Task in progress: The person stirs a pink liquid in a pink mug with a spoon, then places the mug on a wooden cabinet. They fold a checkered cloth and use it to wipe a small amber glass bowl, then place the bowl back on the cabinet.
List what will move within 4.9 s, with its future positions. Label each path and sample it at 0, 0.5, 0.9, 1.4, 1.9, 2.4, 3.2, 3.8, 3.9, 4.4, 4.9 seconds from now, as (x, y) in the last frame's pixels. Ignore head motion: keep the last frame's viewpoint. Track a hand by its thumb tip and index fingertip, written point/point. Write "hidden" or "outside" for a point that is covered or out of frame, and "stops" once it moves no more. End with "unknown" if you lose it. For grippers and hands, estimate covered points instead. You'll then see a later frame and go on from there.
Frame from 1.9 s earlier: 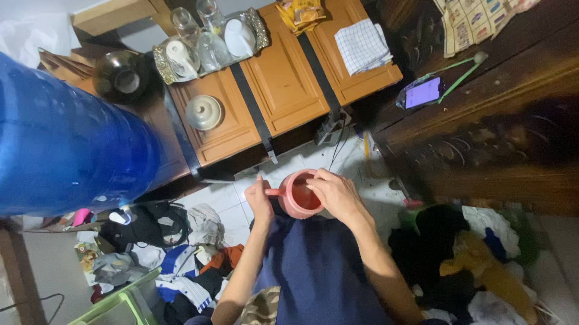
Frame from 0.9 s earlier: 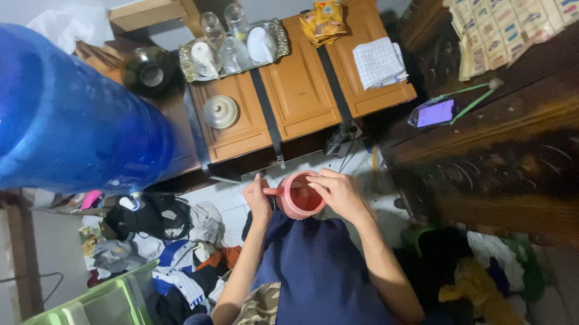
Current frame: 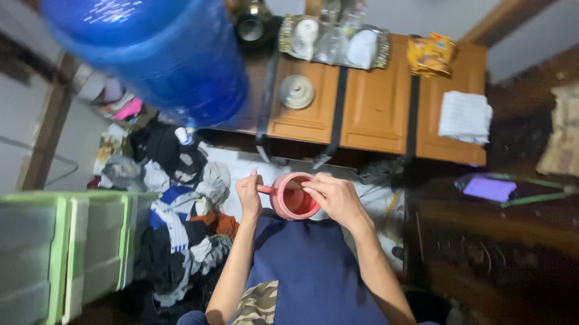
pink teapot: (294, 196) (243, 209) (215, 210) (206, 211) (208, 211) (203, 209) (199, 208) (184, 213) (180, 212) (161, 221) (159, 222)
metal spoon: (298, 188) (224, 203) (196, 210) (183, 213) (181, 215) (184, 214) (181, 217) (159, 224) (160, 220) (128, 232) (129, 238)
left hand: (254, 172)/(257, 191) (205, 210)/(206, 224) (184, 220)/(190, 231) (181, 222)/(183, 236) (186, 222)/(186, 236) (192, 220)/(181, 238) (190, 221)/(179, 241) (169, 226)/(164, 245) (164, 227)/(160, 245) (139, 232)/(133, 248) (138, 225)/(131, 239)
right hand: (308, 190)/(305, 184) (232, 200)/(227, 197) (199, 204)/(196, 200) (184, 205)/(184, 202) (182, 210)/(182, 207) (183, 209)/(181, 206) (182, 209)/(181, 206) (160, 217)/(161, 214) (161, 215)/(166, 212) (127, 225)/(131, 220) (127, 230)/(131, 224)

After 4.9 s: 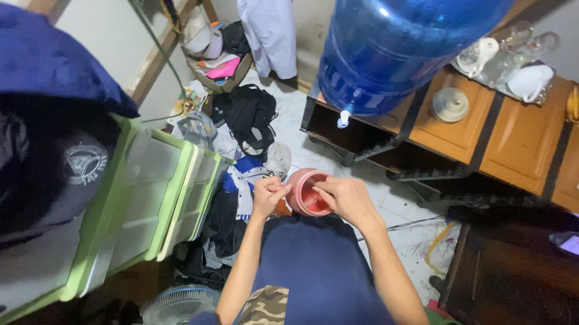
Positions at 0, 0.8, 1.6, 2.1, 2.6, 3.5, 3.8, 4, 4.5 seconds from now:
pink teapot: (309, 192) (338, 184) (350, 169) (351, 166) (353, 166) (357, 165) (362, 166) (364, 169) (357, 184)
metal spoon: (313, 200) (352, 185) (365, 165) (366, 164) (367, 166) (371, 162) (379, 164) (382, 168) (375, 184)
left hand: (289, 186)/(275, 196) (319, 175)/(302, 183) (330, 161)/(314, 171) (332, 159)/(316, 170) (335, 161)/(318, 170) (336, 159)/(321, 170) (342, 159)/(326, 168) (344, 162)/(328, 169) (341, 170)/(324, 172)
right hand: (317, 192)/(317, 187) (356, 179)/(354, 175) (372, 156)/(371, 154) (371, 154)/(371, 152) (369, 158)/(369, 158) (380, 160)/(380, 158) (388, 160)/(386, 157) (391, 163)/(389, 160) (386, 183)/(384, 178)

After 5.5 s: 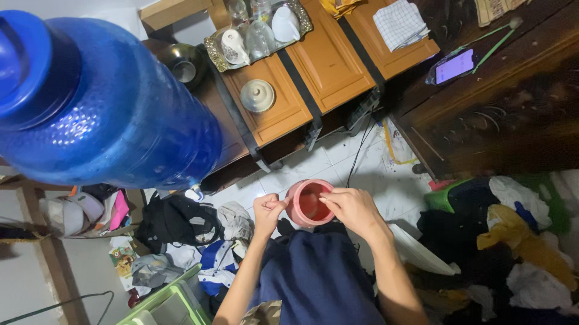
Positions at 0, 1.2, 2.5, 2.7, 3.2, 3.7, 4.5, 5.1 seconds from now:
pink teapot: (309, 203) (350, 135) (345, 114) (354, 115) (372, 122) (376, 125) (367, 125) (362, 123)
metal spoon: (316, 200) (362, 116) (359, 94) (370, 93) (390, 104) (393, 109) (381, 107) (376, 105)
left hand: (286, 200)/(271, 212) (336, 119)/(317, 119) (327, 99)/(313, 104) (335, 98)/(319, 103) (356, 105)/(338, 106) (360, 109)/(342, 109) (350, 109)/(336, 114) (346, 107)/(331, 113)
right hand: (324, 199)/(323, 196) (369, 117)/(370, 118) (368, 89)/(368, 90) (380, 90)/(379, 88) (398, 102)/(397, 102) (402, 106)/(400, 107) (388, 106)/(388, 108) (386, 105)/(385, 105)

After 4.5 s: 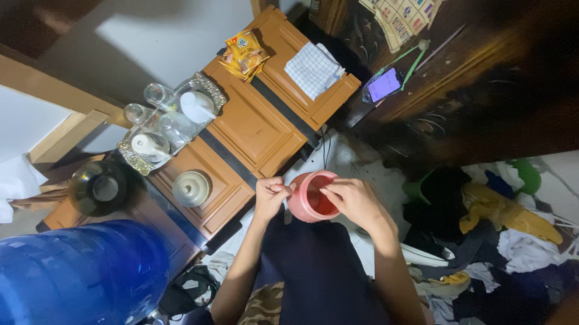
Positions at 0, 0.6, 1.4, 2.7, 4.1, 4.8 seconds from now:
pink teapot: (315, 197) (309, 197) (307, 200) (327, 205) (327, 207) (323, 200)
metal spoon: (318, 193) (310, 192) (315, 191) (339, 203) (347, 205) (346, 203)
left hand: (292, 185)/(279, 197) (287, 186)/(273, 199) (284, 187)/(272, 201) (307, 193)/(286, 200) (304, 195)/(285, 204) (298, 188)/(281, 199)
right hand: (324, 191)/(326, 189) (322, 190)/(322, 186) (324, 187)/(323, 185) (340, 201)/(341, 201) (346, 204)/(345, 200) (350, 199)/(349, 194)

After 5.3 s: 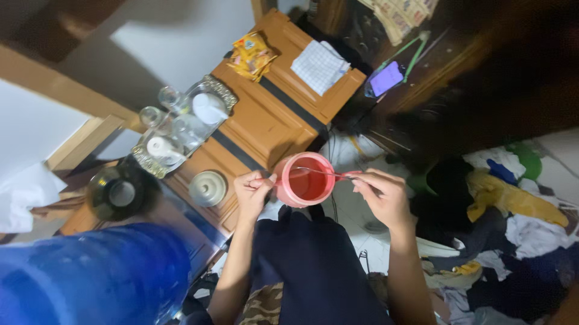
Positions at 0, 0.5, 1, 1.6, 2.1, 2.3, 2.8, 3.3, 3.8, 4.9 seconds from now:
pink teapot: (304, 180) (249, 169) (238, 144) (240, 134) (233, 140) (233, 140) (233, 140) (233, 140) (233, 140) (235, 147)
metal spoon: (324, 172) (276, 162) (299, 90) (264, 85) (242, 86) stops
beige round lid: (207, 189) (207, 189) (207, 189) (207, 189) (207, 189) (207, 189) (193, 170) (221, 139) (221, 139) (227, 141)
left hand: (273, 177)/(259, 193) (223, 178)/(217, 199) (219, 167)/(220, 185) (221, 170)/(223, 168) (212, 184)/(201, 180) (218, 179)/(202, 175) (187, 178)/(178, 174) (219, 144)/(211, 130) (202, 165)/(188, 153) (220, 174)/(219, 175)
right hand: (356, 181)/(351, 174) (311, 184)/(307, 183) (330, 127)/(325, 130) (294, 102)/(292, 108) (283, 107)/(285, 103) (282, 107)/(282, 106) (292, 113)/(290, 117) (294, 114)/(292, 118) (261, 120)/(263, 109) (225, 165)/(211, 119)

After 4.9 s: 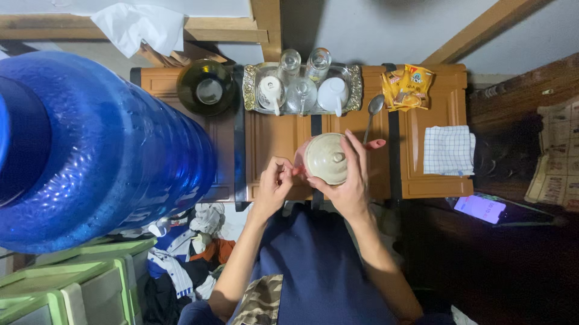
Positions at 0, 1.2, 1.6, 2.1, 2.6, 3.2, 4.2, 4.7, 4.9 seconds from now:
pink teapot: (324, 162) (329, 161) (331, 161) (328, 178) (328, 171) (332, 179) (331, 173) (329, 170) (328, 169)
beige round lid: (329, 159) (335, 157) (336, 157) (336, 169) (338, 166) (342, 174) (341, 168) (336, 164) (334, 161)
right hand: (310, 178)/(343, 138) (325, 180)/(363, 149) (322, 178)/(365, 153) (324, 191)/(369, 159) (322, 191)/(367, 159) (332, 202)/(374, 157) (334, 189)/(372, 155) (337, 190)/(371, 147) (333, 187)/(365, 147)

